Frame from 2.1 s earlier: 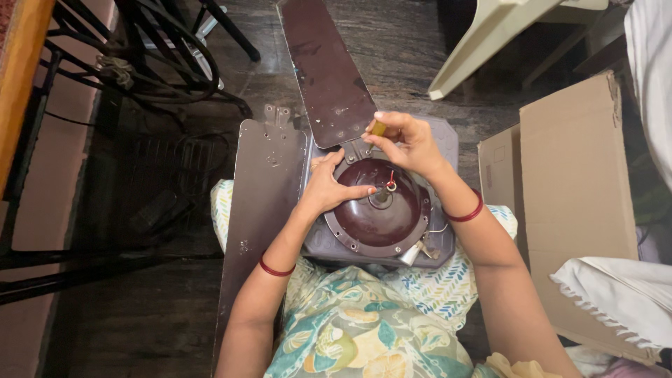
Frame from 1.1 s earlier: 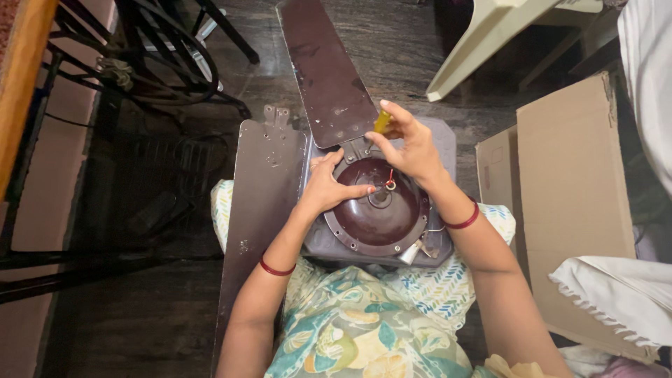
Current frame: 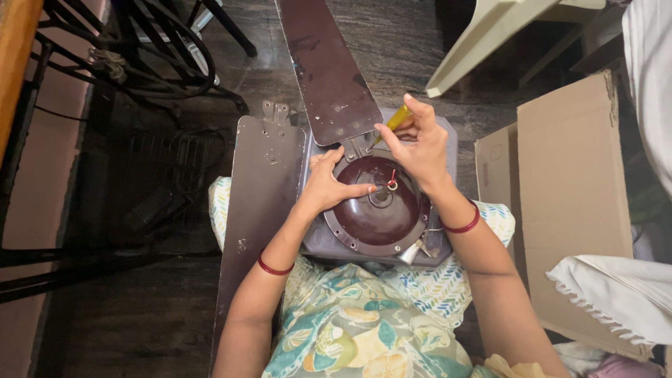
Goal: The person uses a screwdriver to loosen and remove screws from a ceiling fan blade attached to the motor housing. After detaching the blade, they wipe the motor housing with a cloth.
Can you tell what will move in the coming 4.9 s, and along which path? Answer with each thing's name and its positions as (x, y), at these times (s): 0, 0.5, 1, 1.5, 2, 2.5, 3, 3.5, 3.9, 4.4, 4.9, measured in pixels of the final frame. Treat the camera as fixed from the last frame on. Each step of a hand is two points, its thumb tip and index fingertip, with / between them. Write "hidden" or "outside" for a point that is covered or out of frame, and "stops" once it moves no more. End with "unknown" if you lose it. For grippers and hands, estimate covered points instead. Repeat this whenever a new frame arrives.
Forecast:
yellow-handled screwdriver: (394, 122) (386, 118) (384, 122) (382, 123) (374, 123) (379, 124) (386, 116) (387, 123) (390, 126) (396, 126) (389, 124)
left hand: (371, 194)/(351, 150) (370, 193)/(339, 148) (370, 194)/(342, 148) (371, 193)/(344, 148) (372, 193)/(340, 148) (371, 194)/(339, 148) (371, 193)/(339, 148) (342, 145)/(308, 143) (332, 123)/(326, 127) (333, 117)/(317, 116) (331, 119)/(323, 110)
right hand: (380, 127)/(407, 95) (378, 129)/(392, 95) (382, 133)/(386, 104) (369, 129)/(383, 101) (374, 133)/(372, 104) (369, 136)/(385, 105) (379, 120)/(396, 91) (384, 130)/(398, 103) (385, 134)/(400, 109) (389, 134)/(407, 112) (379, 132)/(404, 107)

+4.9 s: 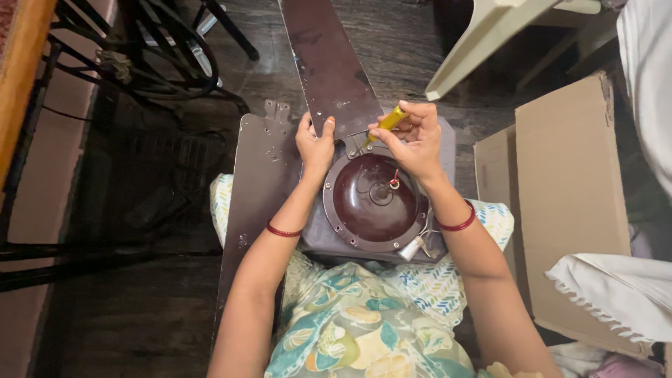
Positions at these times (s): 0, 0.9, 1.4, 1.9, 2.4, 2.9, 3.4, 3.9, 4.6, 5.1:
yellow-handled screwdriver: (387, 123) (375, 127) (363, 134) (362, 135) (364, 133) (370, 130) (363, 129) (366, 129) (363, 126) (358, 132)
right hand: (378, 131)/(403, 106) (368, 135)/(385, 108) (362, 143)/(365, 119) (358, 150)/(366, 122) (362, 138)/(364, 118) (370, 134)/(379, 117) (359, 132)/(366, 119) (367, 133)/(372, 117) (363, 124)/(366, 112) (366, 138)/(361, 121)

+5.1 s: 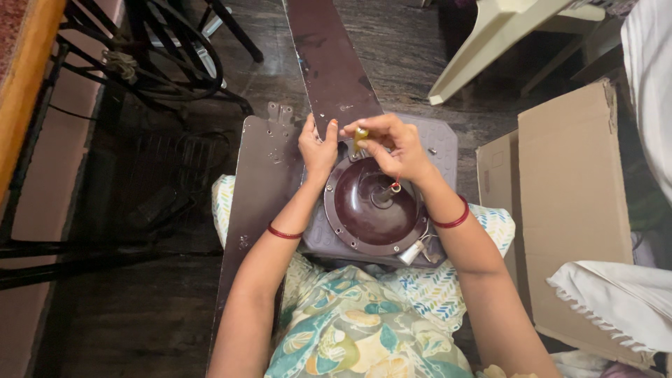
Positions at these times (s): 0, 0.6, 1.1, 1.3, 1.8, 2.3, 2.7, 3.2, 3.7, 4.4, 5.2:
right hand: (368, 142)/(363, 125) (360, 130)/(370, 112) (362, 145)/(364, 132) (366, 147)/(367, 127) (357, 134)/(378, 119) (358, 142)/(365, 128) (366, 143)/(364, 126) (355, 137)/(370, 117) (364, 137)/(364, 124) (357, 134)/(371, 112) (364, 147)/(369, 134)

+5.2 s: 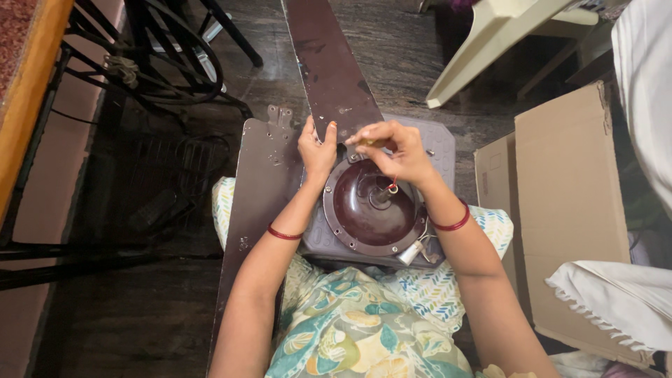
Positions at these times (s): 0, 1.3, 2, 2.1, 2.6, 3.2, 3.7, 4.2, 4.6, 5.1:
yellow-handled screwdriver: (366, 142) (368, 134) (367, 132) (367, 133) (366, 137) (372, 131) (370, 136) (373, 139) (383, 138) (422, 125)
right hand: (362, 148)/(367, 136) (367, 136)/(370, 125) (357, 136)/(371, 120) (358, 137)/(370, 122) (365, 145)/(369, 131) (360, 137)/(378, 117) (364, 142)/(372, 127) (370, 143)/(377, 135) (382, 141)/(389, 129) (400, 126)/(404, 123)

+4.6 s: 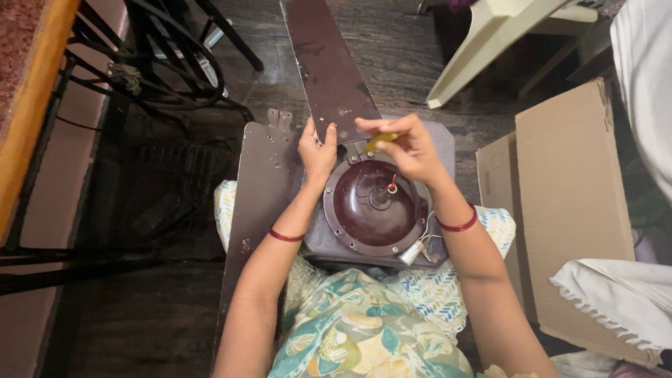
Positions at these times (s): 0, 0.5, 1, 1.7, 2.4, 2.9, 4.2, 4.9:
yellow-handled screwdriver: (381, 140) (420, 126) (381, 151) stops
right hand: (380, 143)/(386, 130) (398, 127)/(402, 125) (367, 158)/(372, 150) (371, 161)/(369, 147) (369, 161)/(371, 151) stops

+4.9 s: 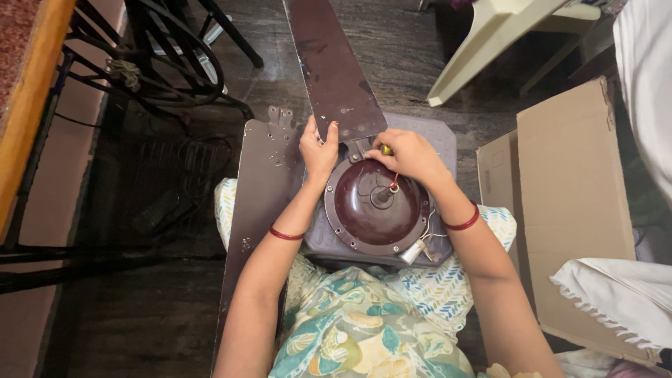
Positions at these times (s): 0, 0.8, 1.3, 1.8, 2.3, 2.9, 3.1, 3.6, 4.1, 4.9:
yellow-handled screwdriver: (385, 149) (386, 150) (382, 153) (385, 154) (385, 154) (390, 154) (398, 150) (444, 149) (449, 163) (378, 146)
small metal screw: hidden hidden (369, 152) (368, 153) (371, 152) (370, 152) (377, 147) (423, 155) (424, 156) hidden
right hand: (368, 157)/(378, 148) (367, 158)/(369, 139) (368, 156)/(371, 151) (375, 158)/(368, 150) (373, 156)/(373, 150) (381, 157)/(372, 149) (383, 153)/(379, 143) (429, 154)/(428, 145) (433, 176)/(436, 167) (359, 160)/(370, 150)

